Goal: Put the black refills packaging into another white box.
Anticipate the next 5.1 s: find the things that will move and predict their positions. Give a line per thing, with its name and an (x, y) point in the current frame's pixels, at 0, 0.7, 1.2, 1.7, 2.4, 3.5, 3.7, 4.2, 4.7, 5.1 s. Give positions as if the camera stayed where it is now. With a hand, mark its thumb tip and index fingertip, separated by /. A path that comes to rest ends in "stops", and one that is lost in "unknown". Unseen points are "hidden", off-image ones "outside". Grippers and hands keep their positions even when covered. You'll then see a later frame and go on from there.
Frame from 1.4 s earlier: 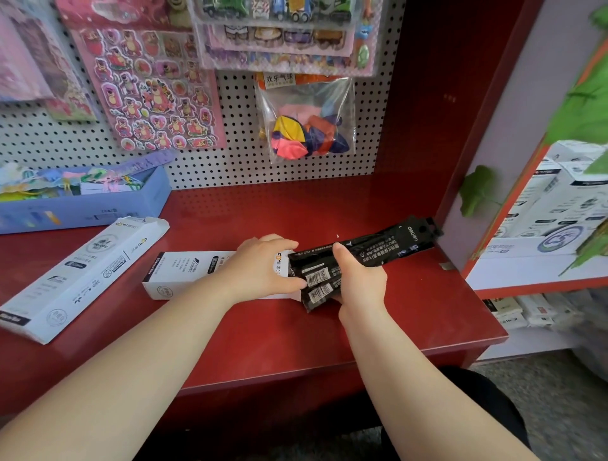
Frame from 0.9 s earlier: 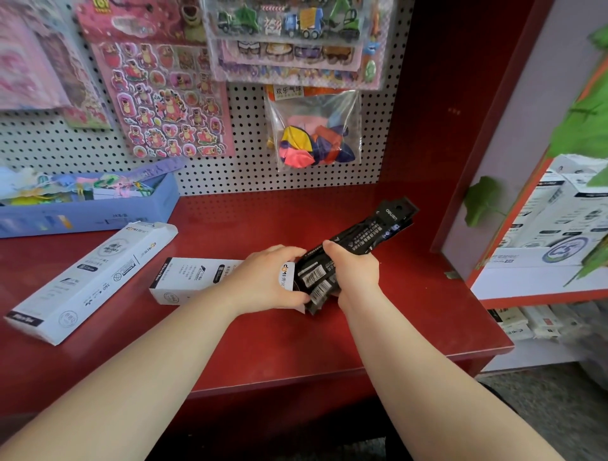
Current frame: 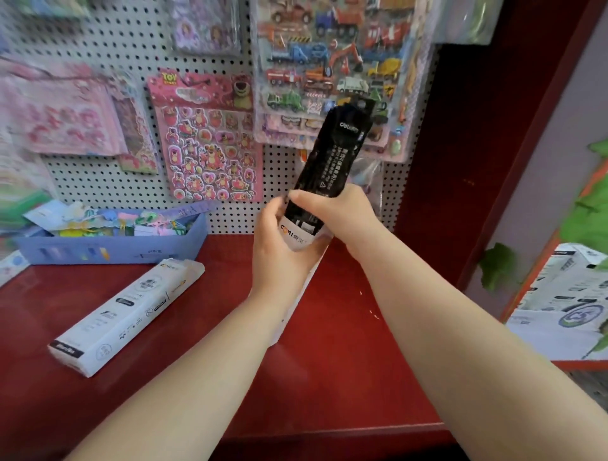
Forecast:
bundle of black refill packets: (331, 166) (302, 171) (307, 172) (309, 174) (315, 184) (300, 200) (297, 208) (299, 216) (298, 215) (296, 224)
open white refill box: (293, 276) (278, 277) stops
left hand: (330, 233)/(286, 193) (297, 270)/(267, 228) (301, 272)/(269, 227) (304, 273)/(270, 227) (305, 275)/(273, 229) (303, 273)/(269, 229) (308, 274)/(273, 229) (316, 276)/(281, 230) (314, 283)/(279, 234) (310, 290)/(278, 240)
right hand: (286, 193)/(298, 194) (292, 176)/(298, 168) (281, 195)/(288, 179) (285, 191)/(288, 181) (307, 157)/(320, 158) (303, 179)/(306, 182) (300, 200)/(310, 205) (284, 222)/(298, 229) (304, 232)/(334, 235) (297, 227)/(300, 236)

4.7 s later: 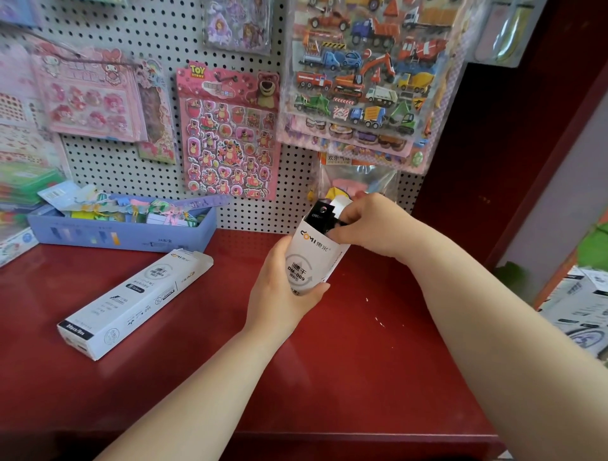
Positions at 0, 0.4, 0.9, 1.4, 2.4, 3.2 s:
open white refill box: (302, 276) (298, 278) (295, 284) (294, 285) (261, 320) (282, 309)
white refill box: (136, 301) (136, 301) (136, 301) (136, 301) (133, 301) (238, 305)
left hand: (328, 286)/(297, 235) (324, 292)/(296, 240) (314, 298)/(299, 253) (314, 296)/(294, 251) (181, 270)/(168, 258) (248, 321)/(232, 282)
right hand: (324, 234)/(356, 240) (318, 229)/(320, 237) (320, 225)/(310, 213) (321, 216)/(321, 189) (256, 311)/(279, 290) (290, 302)/(287, 296)

